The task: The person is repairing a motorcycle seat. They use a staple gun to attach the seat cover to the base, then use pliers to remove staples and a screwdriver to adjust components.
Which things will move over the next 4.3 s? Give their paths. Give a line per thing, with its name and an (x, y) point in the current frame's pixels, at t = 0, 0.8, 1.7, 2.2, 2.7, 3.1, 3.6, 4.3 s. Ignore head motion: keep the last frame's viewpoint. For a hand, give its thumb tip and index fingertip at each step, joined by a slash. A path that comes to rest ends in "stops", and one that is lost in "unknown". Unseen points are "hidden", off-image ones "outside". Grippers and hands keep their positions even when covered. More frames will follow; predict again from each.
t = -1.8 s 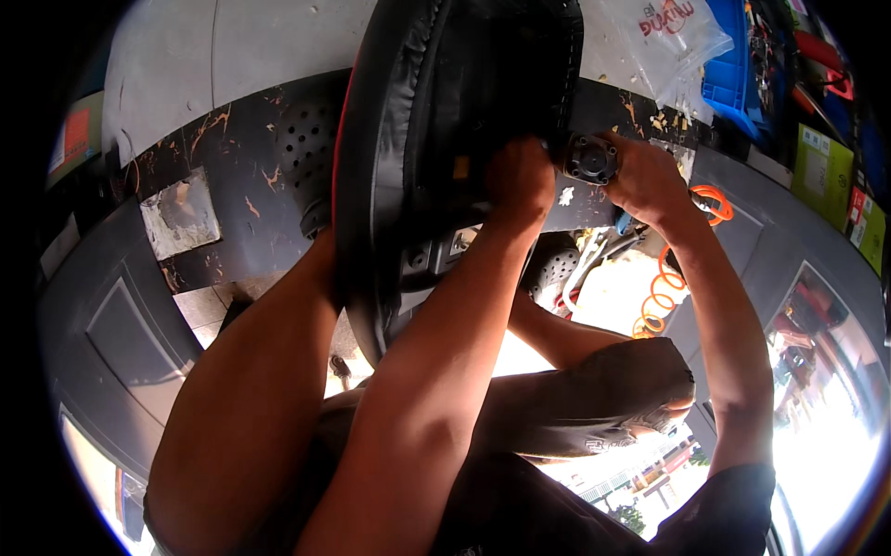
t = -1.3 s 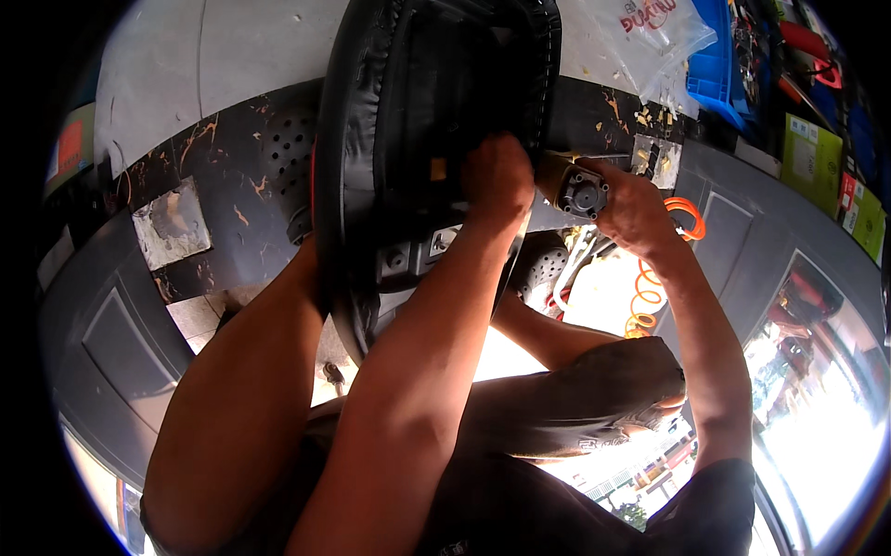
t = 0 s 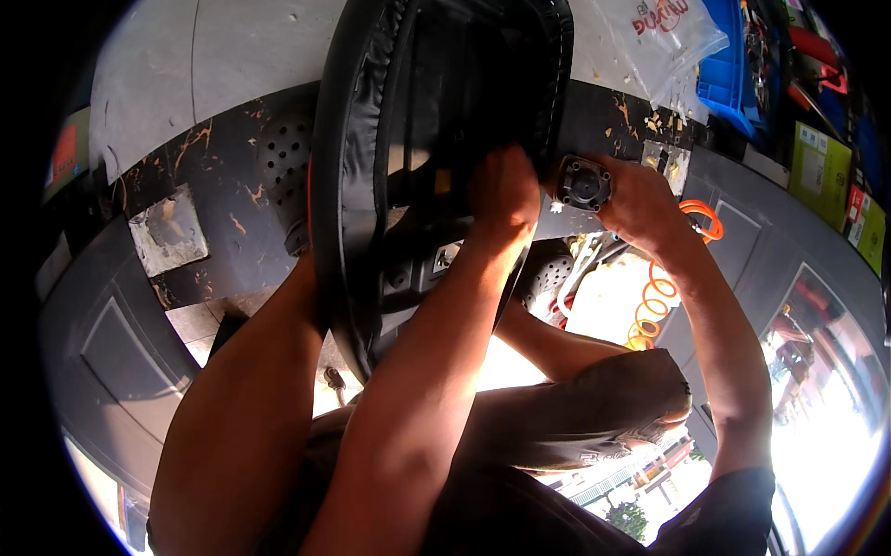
black motorcycle seat: (432, 153) (427, 153) (421, 155) (416, 156) (418, 151) (418, 162) stops
yellow pneumatic staple gun: (582, 183) (569, 211) (571, 232) (558, 220) (576, 239) (563, 226) (584, 229) (559, 239)
left hand: (531, 162)/(518, 167) (519, 161)/(515, 162) (517, 170)/(506, 159) (502, 171)/(503, 168) (512, 177)/(502, 161) (502, 166)/(507, 162) (507, 176)/(508, 167) (514, 194)/(505, 171)
right hand: (601, 195)/(587, 161) (594, 218)/(578, 179) (596, 243)/(581, 200) (582, 227)/(569, 196) (599, 255)/(582, 209) (586, 234)/(569, 197) (599, 247)/(585, 203) (582, 251)/(564, 219)

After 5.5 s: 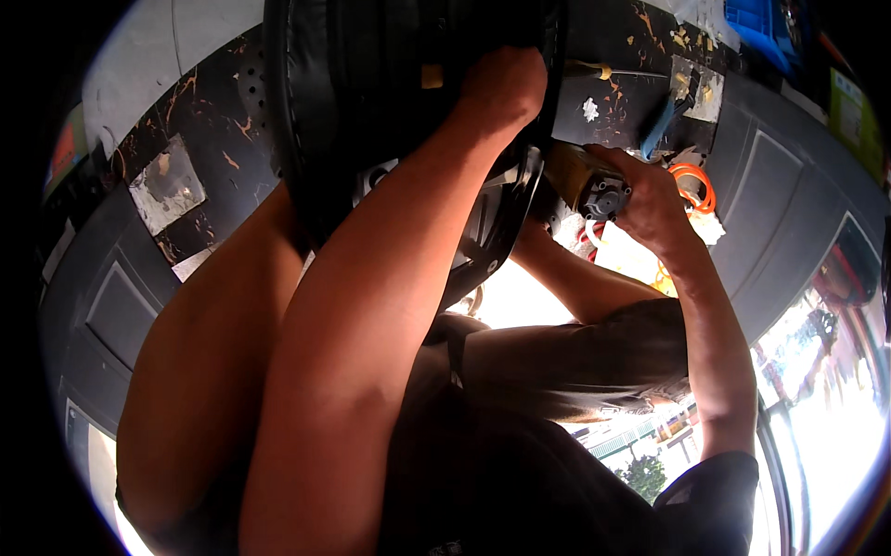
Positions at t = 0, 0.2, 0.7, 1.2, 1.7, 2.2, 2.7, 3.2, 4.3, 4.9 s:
black motorcycle seat: (415, 86) (412, 84) (411, 76) (411, 79) (409, 78) (408, 82) (406, 77) (400, 81) (400, 85) (401, 72)
yellow pneumatic staple gun: (588, 183) (580, 188) (589, 204) (580, 202) (586, 215) (576, 215) (584, 234) (602, 168) (589, 143) (668, 124)
left hand: (533, 99)/(520, 77) (531, 99)/(518, 77) (528, 95)/(515, 71) (531, 96)/(516, 72) (531, 92)/(516, 70) (531, 94)/(518, 71) (531, 90)/(520, 67) (527, 103)/(515, 82) (521, 110)/(518, 86) (547, 83)/(524, 86)
right hand: (605, 195)/(590, 147) (599, 194)/(584, 148) (605, 213)/(594, 161) (590, 210)/(588, 159) (589, 228)/(595, 177) (585, 223)/(580, 172) (584, 244)/(591, 195) (610, 187)/(603, 140) (601, 177)/(599, 156) (655, 151)/(663, 133)

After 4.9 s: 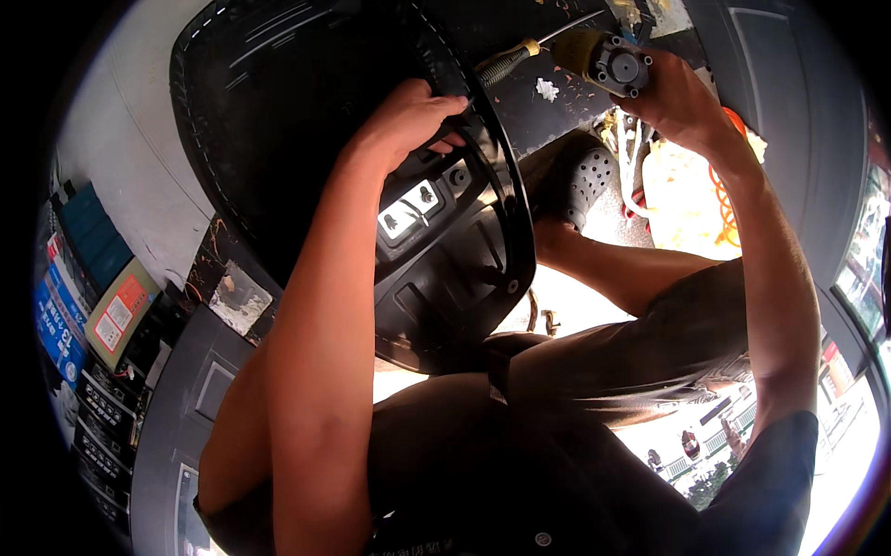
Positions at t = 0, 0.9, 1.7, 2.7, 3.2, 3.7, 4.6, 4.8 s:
black motorcycle seat: (348, 160) (364, 163) (352, 111) (353, 106) (353, 110) (354, 114) stops
yellow pneumatic staple gun: (610, 64) (579, 65) outside outside outside outside outside outside
left hand: (473, 97)/(462, 109) (430, 113)/(470, 80) (410, 28)/(418, 7) (431, 25)/(423, 14) (434, 14)/(419, 6) (439, 14)/(429, 10) (454, 19)/(428, 14) (453, 19)/(431, 16)
right hand: (617, 99)/(619, 75) (562, 76)/(573, 35) (472, 50)/(477, 29) (481, 34)/(482, 25) (482, 24)/(489, 19) (480, 26)/(485, 21) (573, 31)/outside (583, 29)/outside

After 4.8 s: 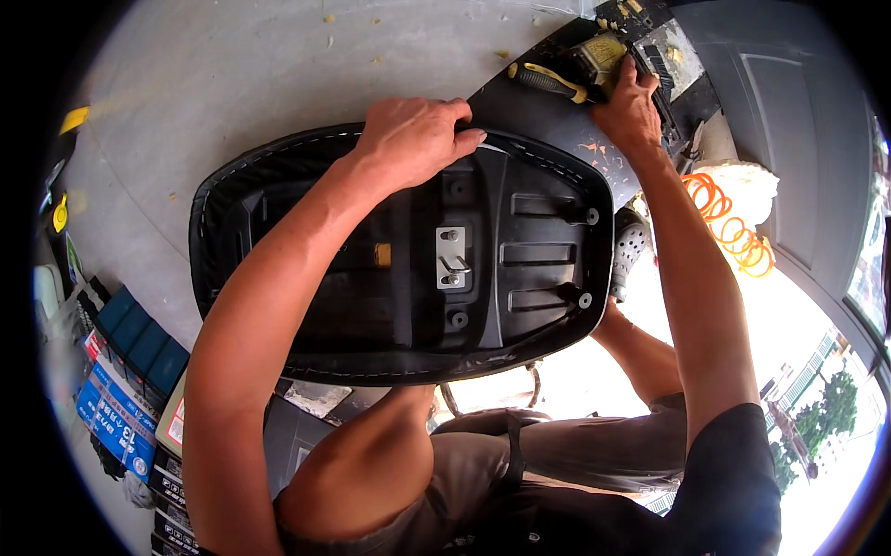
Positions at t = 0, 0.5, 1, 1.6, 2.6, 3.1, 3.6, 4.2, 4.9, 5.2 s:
black motorcycle seat: (404, 254) (398, 255) (384, 253) (374, 254) (381, 272) (387, 270) (390, 271) (385, 270) stops
yellow pneumatic staple gun: (615, 69) (676, 208) (584, 171) (559, 166) (543, 137) (521, 135) (521, 137) (519, 137) (523, 138) (531, 143)
left hand: (480, 134)/(455, 127) (494, 134)/(461, 138) (501, 148)/(474, 146) (497, 149)/(474, 146) (475, 147)/(457, 149) (479, 146)/(465, 152) (475, 159)/(470, 154) (448, 167)/(434, 148) (427, 158)/(419, 153) (427, 157)/(419, 155)
right hand: (604, 106)/(632, 64) (656, 224)/(647, 214) (607, 190)/(571, 160) (590, 179)/(550, 159) (567, 136)/(547, 130) (540, 140)/(525, 138) (535, 138)/(535, 138) (532, 138)/(529, 138) (542, 139)/(531, 138) (552, 146)/(528, 141)

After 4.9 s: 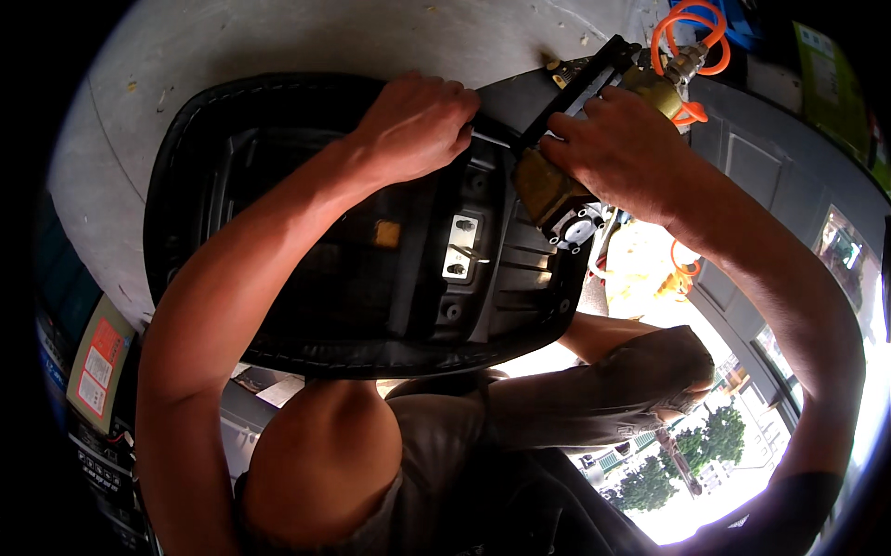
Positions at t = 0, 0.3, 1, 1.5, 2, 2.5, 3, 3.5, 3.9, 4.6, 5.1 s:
black motorcycle seat: (370, 228) (366, 229) (364, 230) (360, 230) (363, 233) (360, 231) (403, 231) (382, 168) (463, 215) (544, 206) (544, 206)
yellow pneumatic staple gun: (579, 156) (586, 164) (562, 146) (569, 144) (577, 147) (579, 142) (659, 150) (561, 195) (547, 208) (564, 209) (594, 187)
left hand: (457, 127)/(452, 120) (456, 126)/(450, 121) (459, 126)/(451, 123) (465, 123)/(453, 121) (467, 124)/(456, 122) (467, 127)/(455, 122) (429, 104)/(411, 92) (408, 88)/(397, 69) (549, 200)/(554, 175) (582, 177)/(557, 144) (622, 157)/(595, 133)
right hand: (583, 158)/(575, 154) (591, 168)/(574, 156) (560, 144)/(560, 146) (564, 142)/(568, 145) (573, 143)/(569, 143) (590, 140)/(544, 124) (640, 189)/(663, 148) (540, 205)/(563, 176) (589, 205)/(585, 188) (583, 222)/(602, 217) (611, 207)/(618, 210)

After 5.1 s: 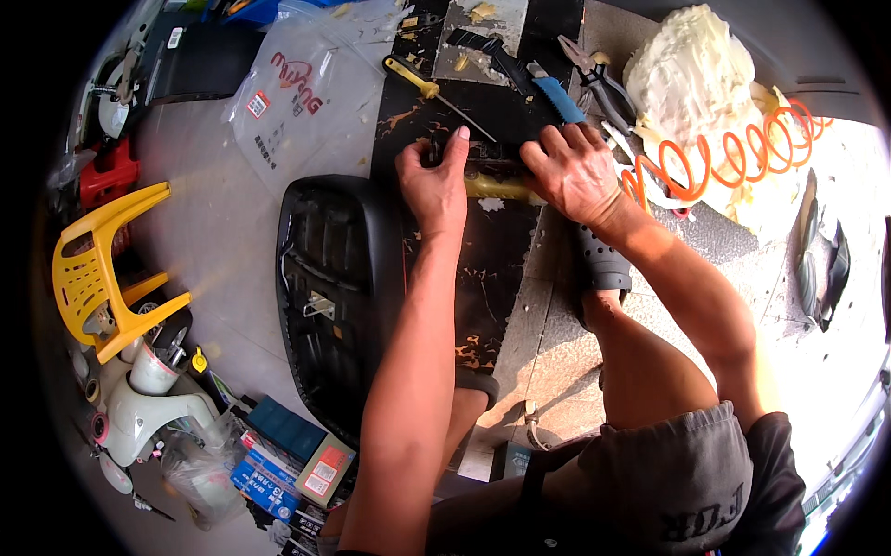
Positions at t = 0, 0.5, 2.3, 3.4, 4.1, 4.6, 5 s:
yellow pneumatic staple gun: (490, 177) (503, 177) (500, 200) (507, 179) (508, 188) (505, 190) (498, 200)
left hand: (464, 129)/(441, 144) (483, 125)/(447, 139) (467, 163)/(453, 159) (449, 112)/(467, 131) (447, 122)/(453, 136) (451, 130)/(465, 138) (432, 152)/(455, 159)
right hand: (538, 164)/(541, 159) (536, 170)/(553, 155) (493, 190)/(528, 206) (508, 131)/(537, 174) (498, 136)/(532, 178) (524, 155)/(545, 196) (516, 179)/(551, 211)

